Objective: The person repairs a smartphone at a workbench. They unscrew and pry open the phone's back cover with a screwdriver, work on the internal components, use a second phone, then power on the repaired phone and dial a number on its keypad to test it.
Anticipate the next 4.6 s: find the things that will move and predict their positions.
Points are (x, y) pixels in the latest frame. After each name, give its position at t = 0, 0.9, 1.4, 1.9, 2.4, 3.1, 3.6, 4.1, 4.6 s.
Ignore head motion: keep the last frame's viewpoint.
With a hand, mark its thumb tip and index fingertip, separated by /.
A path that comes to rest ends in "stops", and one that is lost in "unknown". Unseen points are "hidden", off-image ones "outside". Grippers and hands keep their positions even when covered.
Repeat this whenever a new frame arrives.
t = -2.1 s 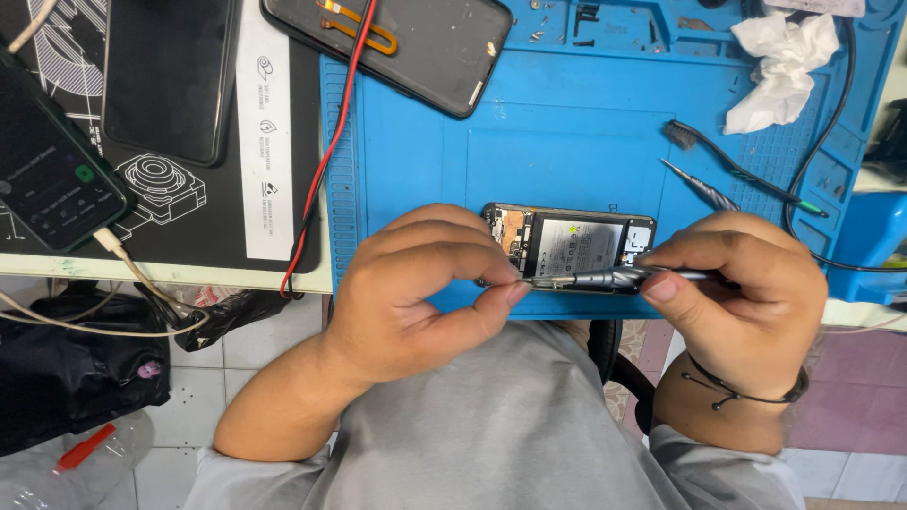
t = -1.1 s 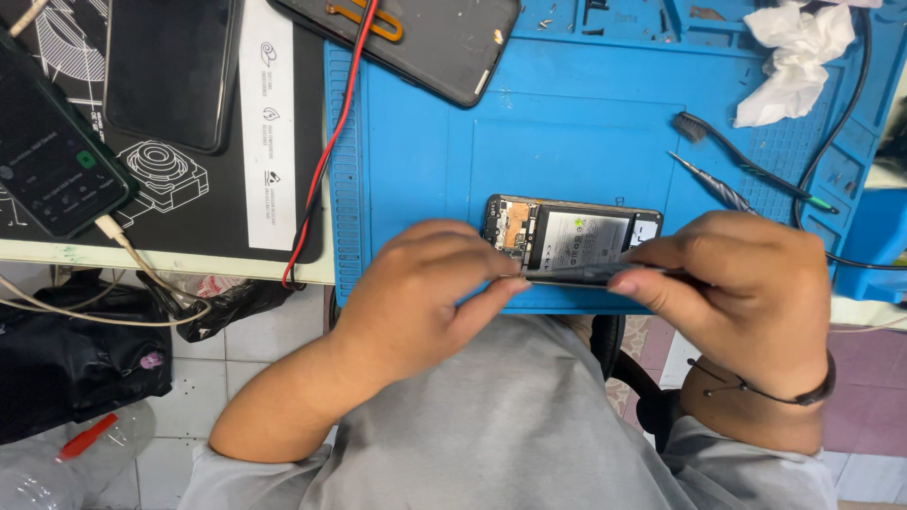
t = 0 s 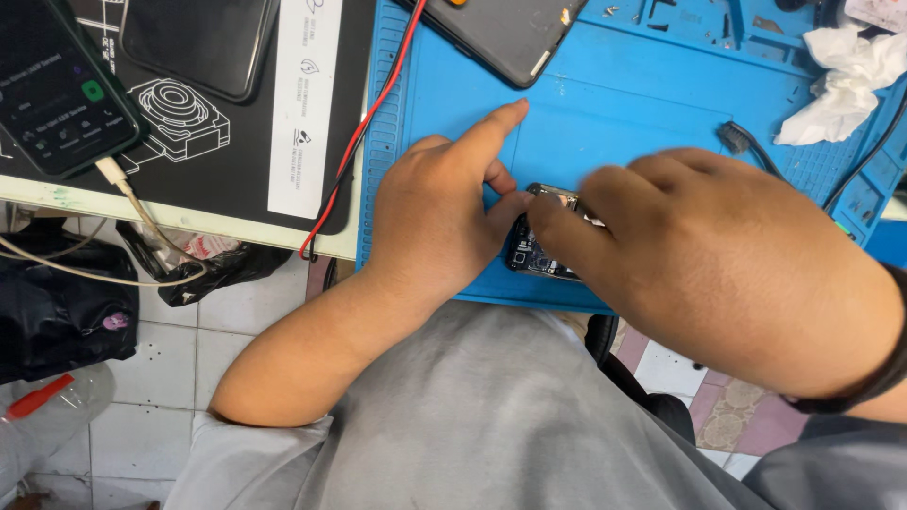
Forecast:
silver precision screwdriver with black cap: (587, 214) (601, 219) (609, 221) (654, 256) (658, 262) (625, 256) (603, 294) (568, 287) hidden
left hand: (522, 202)/(527, 105) (524, 199)/(525, 136) (510, 225)/(525, 169) (560, 280)/(565, 247) (556, 271)/(559, 253) (546, 262)/(550, 240) (498, 263)/(522, 163) (505, 256)/(529, 157) (513, 250)/(529, 150)
right hand: (612, 258)/(552, 214) (602, 247)/(587, 225) (614, 238)/(636, 208) (663, 281)/(693, 249) (654, 287)/(693, 257) (650, 261)/(646, 255) (643, 335)/(635, 309) (601, 325)/(597, 309) (621, 312)/(598, 290)

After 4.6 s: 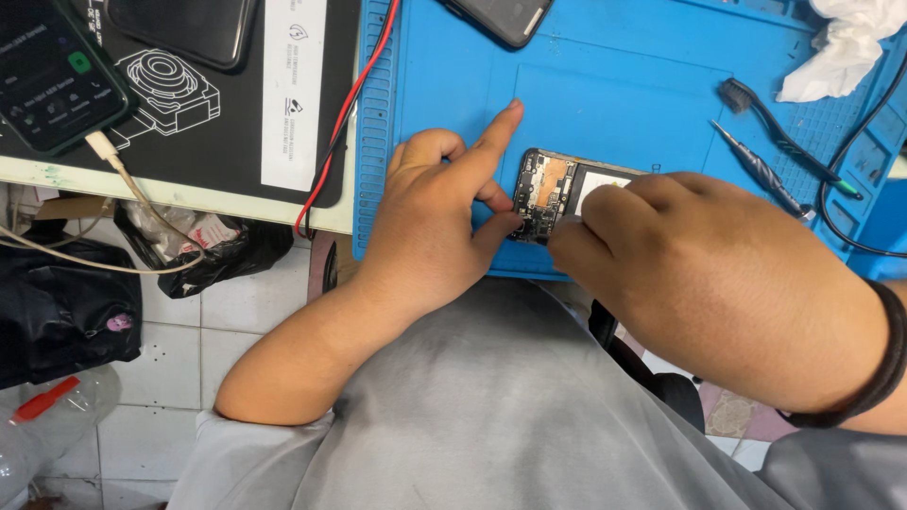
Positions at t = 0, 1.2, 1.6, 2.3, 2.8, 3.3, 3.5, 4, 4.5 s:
silver precision screwdriver with black cap: hidden hidden hidden (638, 226) (672, 256) (656, 252) (654, 252) (651, 262) (674, 238)
left hand: (512, 217)/(524, 108) (508, 210)/(532, 115) (508, 215)/(532, 120) (507, 229)/(525, 176) (576, 266)/(575, 240) (555, 270)/(549, 250) (556, 268)/(551, 249) (555, 277)/(549, 263) (521, 250)/(509, 155)
right hand: (622, 271)/(598, 249) (597, 272)/(596, 257) (602, 273)/(601, 265) (679, 253)/(673, 228) (675, 275)/(715, 246) (663, 270)/(698, 239) (659, 263)/(684, 234) (669, 270)/(683, 242) (685, 260)/(700, 224)

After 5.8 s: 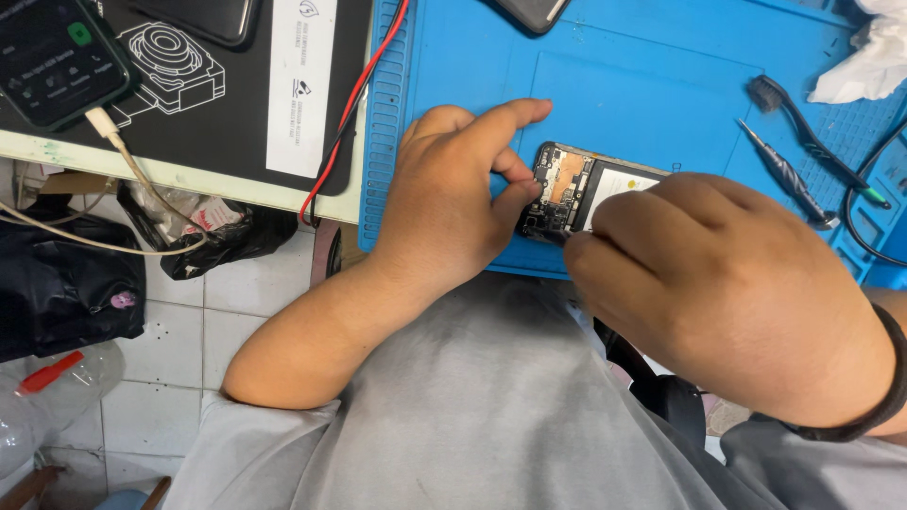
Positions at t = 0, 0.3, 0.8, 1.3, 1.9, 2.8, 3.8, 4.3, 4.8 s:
silver precision screwdriver with black cap: (561, 238) (561, 238) hidden hidden hidden hidden hidden (646, 82) (629, 87)
opened smartphone with exposed battery: (595, 195) (595, 195) (595, 195) (595, 195) (595, 195) (595, 195) (595, 195) (614, 206) (608, 205)
left hand: (530, 186)/(550, 112) (527, 189)/(547, 116) (527, 191)/(547, 119) (527, 192)/(541, 124) (459, 54)/outside (481, 106)/(454, 48) (514, 181)/(509, 128) (499, 237)/(529, 155) (515, 233)/(542, 148)
right hand: (605, 272)/(607, 260) (602, 281)/(604, 261) (592, 281)/(584, 255) (594, 271)/(567, 239) (585, 273)/(590, 260) (570, 277)/(590, 275) (586, 285)/(595, 281) (679, 97)/(680, 72) (606, 260)/(602, 225)

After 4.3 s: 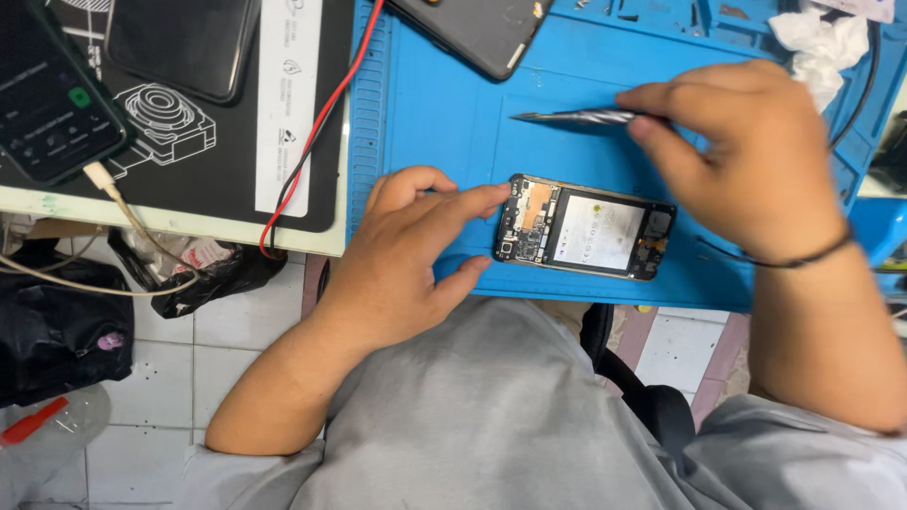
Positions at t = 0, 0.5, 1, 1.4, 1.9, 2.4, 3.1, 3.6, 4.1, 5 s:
phone back cover with orange flex cable: (475, 25) (475, 25) (475, 25) (475, 25) outside outside (538, 82) (373, 156) (376, 147) (376, 147)
white SIM tray: hidden hidden hidden hidden hidden hidden outside outside outside (578, 208)
red and black probe wire: (326, 113) (326, 113) (326, 113) (326, 113) (326, 113) (326, 113) outside outside outside (392, 16)
left hand: (479, 263)/(502, 188) (495, 259)/(513, 181) (496, 252)/(505, 179) (493, 231)/(481, 184) (437, 124)/(392, 53) (492, 138)/(462, 56) (372, 69)/(353, 6) (276, 98)/(305, 40) (222, 104)/(278, 68) (477, 247)/(475, 183)
right hand: (631, 131)/(630, 110) (581, 279)/(573, 247) (566, 292)/(564, 229) (584, 241)/(592, 179) outside outside (636, 80)/(635, 71) (435, 169)/(458, 159) (435, 22)/outside (584, 242)/(587, 209)

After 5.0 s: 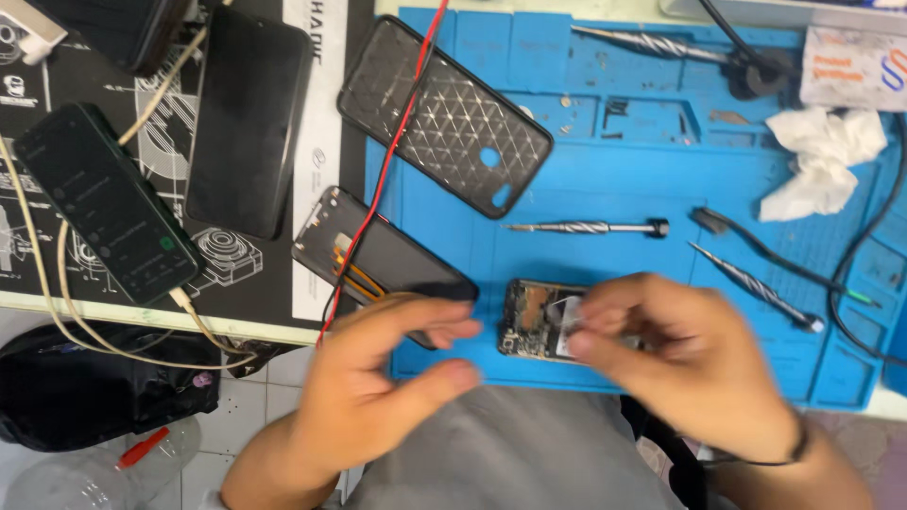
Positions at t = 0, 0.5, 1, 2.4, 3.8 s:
white SIM tray: (570, 324) (643, 329) hidden hidden (724, 340)
smartphone in green case: (108, 203) (108, 203) (108, 203) (108, 230) (404, 434)
left hand: (464, 372)/(461, 314) (490, 400)/(487, 379) (423, 402)/(413, 412) (184, 247)/(61, 218) (383, 475)/(365, 365)
right hand: (584, 348)/(586, 315) (663, 349)/(663, 332) (742, 327)/(762, 321) (715, 279)/(699, 272) (446, 416)/(398, 367)

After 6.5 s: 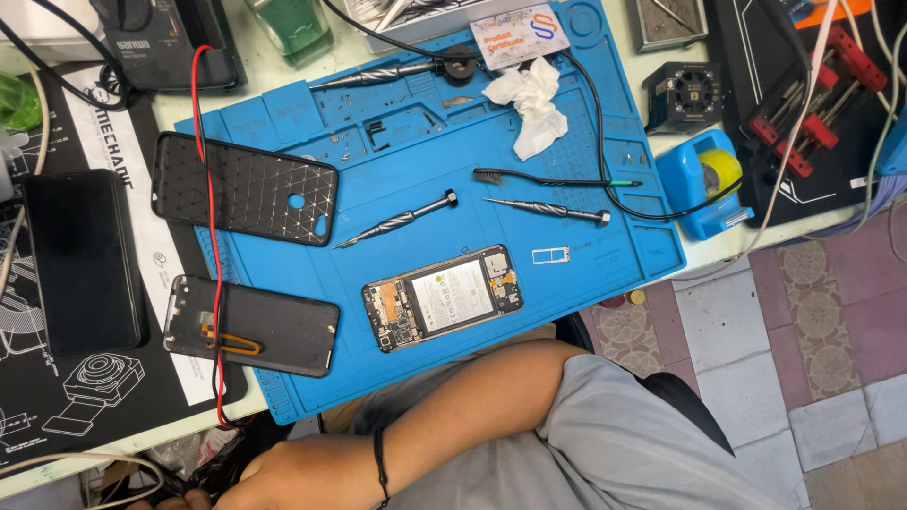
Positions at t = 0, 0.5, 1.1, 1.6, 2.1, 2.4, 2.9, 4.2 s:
smartphone in green case: hidden hidden hidden (116, 426) (171, 420) (168, 454) outside (110, 458)
crumpled white tissue: (529, 105) (529, 105) (542, 84) hidden hidden hidden (534, 59) (534, 59)
right hand: outside (465, 222)/(445, 197) (553, 99)/(561, 70) (297, 444)/(255, 394) (328, 441)/(320, 431) (296, 470)/(273, 453) (561, 230)/(557, 214) (358, 192)/(341, 177)

